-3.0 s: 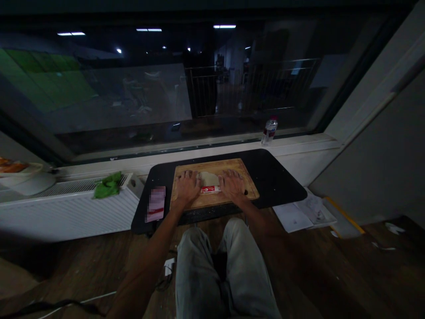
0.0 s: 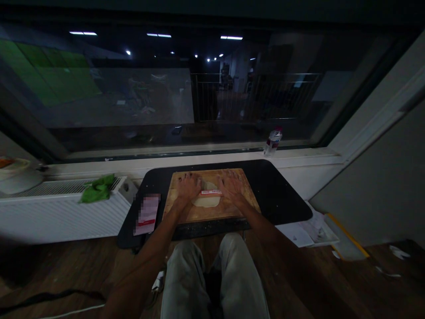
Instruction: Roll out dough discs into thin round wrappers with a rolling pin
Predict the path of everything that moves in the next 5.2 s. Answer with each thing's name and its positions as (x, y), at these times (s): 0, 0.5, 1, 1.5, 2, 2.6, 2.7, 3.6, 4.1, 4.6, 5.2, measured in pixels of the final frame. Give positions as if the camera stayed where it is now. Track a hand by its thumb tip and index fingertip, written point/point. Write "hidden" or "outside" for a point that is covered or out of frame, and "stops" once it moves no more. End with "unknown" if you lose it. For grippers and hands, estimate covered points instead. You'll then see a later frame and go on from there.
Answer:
wooden rolling pin with red label: (210, 192) (210, 189) (209, 195) (207, 201) (206, 204) (205, 205) (206, 205) (222, 180) (224, 182) stops
left hand: (199, 178)/(197, 177) (199, 176)/(196, 177) (202, 181)/(200, 174) (204, 185)/(204, 176) (204, 186)/(207, 178) (198, 193)/(201, 181) (198, 193)/(201, 181) (205, 203)/(208, 195) (199, 204)/(206, 200) (203, 204)/(205, 201) (204, 203)/(206, 203)
right hand: (218, 175)/(221, 169) (216, 166)/(218, 165) (218, 185)/(219, 177) (218, 197)/(223, 190) (217, 201)/(222, 194) (213, 204)/(218, 191) (213, 206)/(215, 194) (227, 188)/(221, 176) (214, 201)/(212, 203) (212, 205)/(206, 201) (212, 202)/(210, 203)

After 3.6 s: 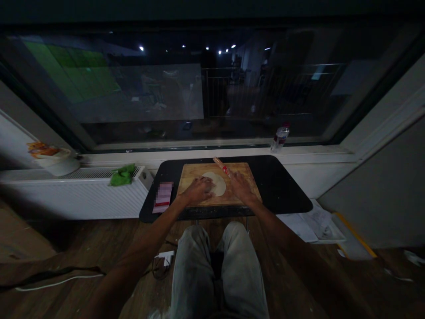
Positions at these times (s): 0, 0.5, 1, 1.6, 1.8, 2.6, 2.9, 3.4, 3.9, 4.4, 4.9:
wooden rolling pin with red label: (228, 173) (230, 175) (230, 175) (230, 175) (230, 175) (230, 175) (230, 175) (226, 171) (213, 188) (214, 192) (215, 193)
left hand: (212, 193)/(215, 186) (207, 194)/(213, 190) (210, 194)/(212, 192) (211, 193)/(213, 193) (211, 193)/(212, 194) (212, 197)/(213, 197) (208, 199)/(213, 199) (202, 170)/(207, 166) (202, 183)/(208, 174) (204, 185)/(207, 176) (205, 190)/(206, 180)
right hand: (232, 180)/(227, 170) (220, 192)/(218, 193) (218, 195)/(213, 192) (219, 193)/(216, 194) (219, 193)/(217, 192) (221, 195)/(216, 197) (224, 194)/(217, 193) (235, 181)/(231, 176) (225, 183)/(224, 184) (225, 180)/(228, 169) (228, 183)/(228, 173)

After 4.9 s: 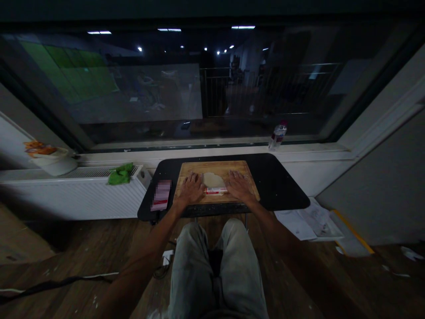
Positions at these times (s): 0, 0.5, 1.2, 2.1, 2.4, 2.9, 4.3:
left hand: (203, 188)/(205, 178) (202, 187)/(202, 179) (203, 181)/(204, 174) (202, 184)/(199, 175) (201, 186)/(198, 177) (202, 188)/(196, 180) (199, 178)/(202, 174)
right hand: (226, 181)/(227, 171) (227, 183)/(227, 176) (227, 182)/(229, 172) (223, 178)/(222, 168) (223, 178)/(221, 168) (222, 178)/(218, 168) (223, 182)/(221, 173)

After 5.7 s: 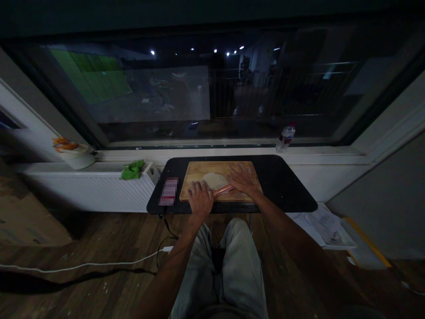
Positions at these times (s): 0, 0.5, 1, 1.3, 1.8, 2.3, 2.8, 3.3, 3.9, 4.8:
wooden rolling pin with red label: (221, 191) (221, 187) (227, 177) (233, 175) (232, 175) (216, 178) (214, 180) (215, 181) (215, 185) (215, 186)
left hand: (208, 190)/(203, 181) (204, 174)/(202, 170) (208, 171)/(206, 169) (228, 190)/(211, 172) (217, 194)/(214, 174) (199, 171)/(199, 173) (202, 173)/(207, 168) (202, 175)/(200, 170) (202, 183)/(198, 178) (204, 185)/(202, 177)
right hand: (226, 176)/(227, 168) (230, 189)/(229, 184) (238, 182)/(238, 179) (242, 180)/(242, 177) (241, 180)/(242, 178) (224, 181)/(224, 179) (224, 175)/(221, 168) (221, 173)/(224, 163) stops

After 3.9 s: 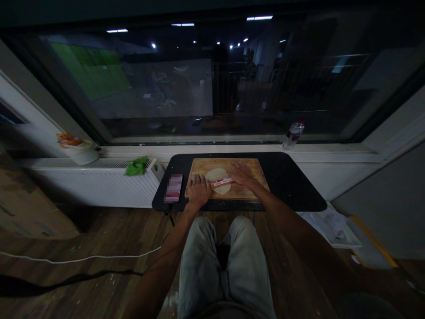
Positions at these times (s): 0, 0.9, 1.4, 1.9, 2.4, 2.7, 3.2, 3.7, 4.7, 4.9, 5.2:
wooden rolling pin with red label: (220, 183) (220, 184) (219, 180) (219, 181) (218, 183) (217, 185) (218, 185) (218, 187) (211, 180) (210, 183) (211, 186)
left hand: (207, 181)/(202, 175) (209, 183)/(207, 175) (212, 166)/(211, 161) (208, 169)/(207, 160) (204, 176)/(202, 165) (203, 179)/(200, 168) (204, 185)/(200, 176) (206, 190)/(201, 180) (198, 174)/(201, 164) (198, 177)/(200, 167) (197, 181)/(198, 173)
right hand: (227, 172)/(229, 163) (228, 172)/(230, 164) (231, 176)/(235, 164) (231, 175)/(234, 163) (231, 177)/(233, 166) (232, 178)/(232, 168) (229, 174)/(228, 165) (221, 169)/(220, 161) (218, 173)/(219, 163) (220, 176)/(220, 168) (219, 180)/(221, 171)

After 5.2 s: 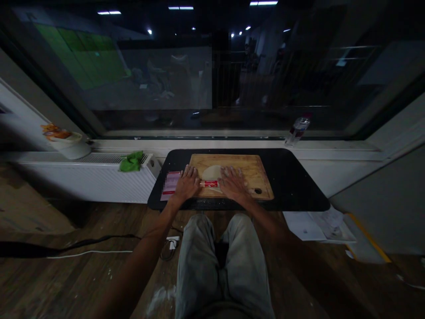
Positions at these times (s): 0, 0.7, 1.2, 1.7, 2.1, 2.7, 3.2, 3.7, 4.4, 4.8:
wooden rolling pin with red label: (210, 183) (212, 188) (210, 180) (223, 178) (221, 180) (220, 183) (223, 185) (225, 187) (219, 185) (213, 182)
left hand: (196, 178)/(196, 169) (199, 190)/(197, 181) (191, 175)/(194, 170) (205, 174)/(207, 158) (210, 165)/(206, 155) (210, 176)/(208, 166) (211, 183)/(210, 172) (214, 189)/(211, 177) (213, 189)/(208, 176) (202, 182)/(199, 173)
right hand: (218, 177)/(220, 168) (215, 171)/(215, 162) (215, 165)/(215, 163) (233, 168)/(231, 165) (234, 173)/(232, 160) (232, 172)/(232, 160) (235, 176)/(236, 169) (234, 178)/(236, 170) (221, 166)/(223, 157) (208, 158)/(210, 152)

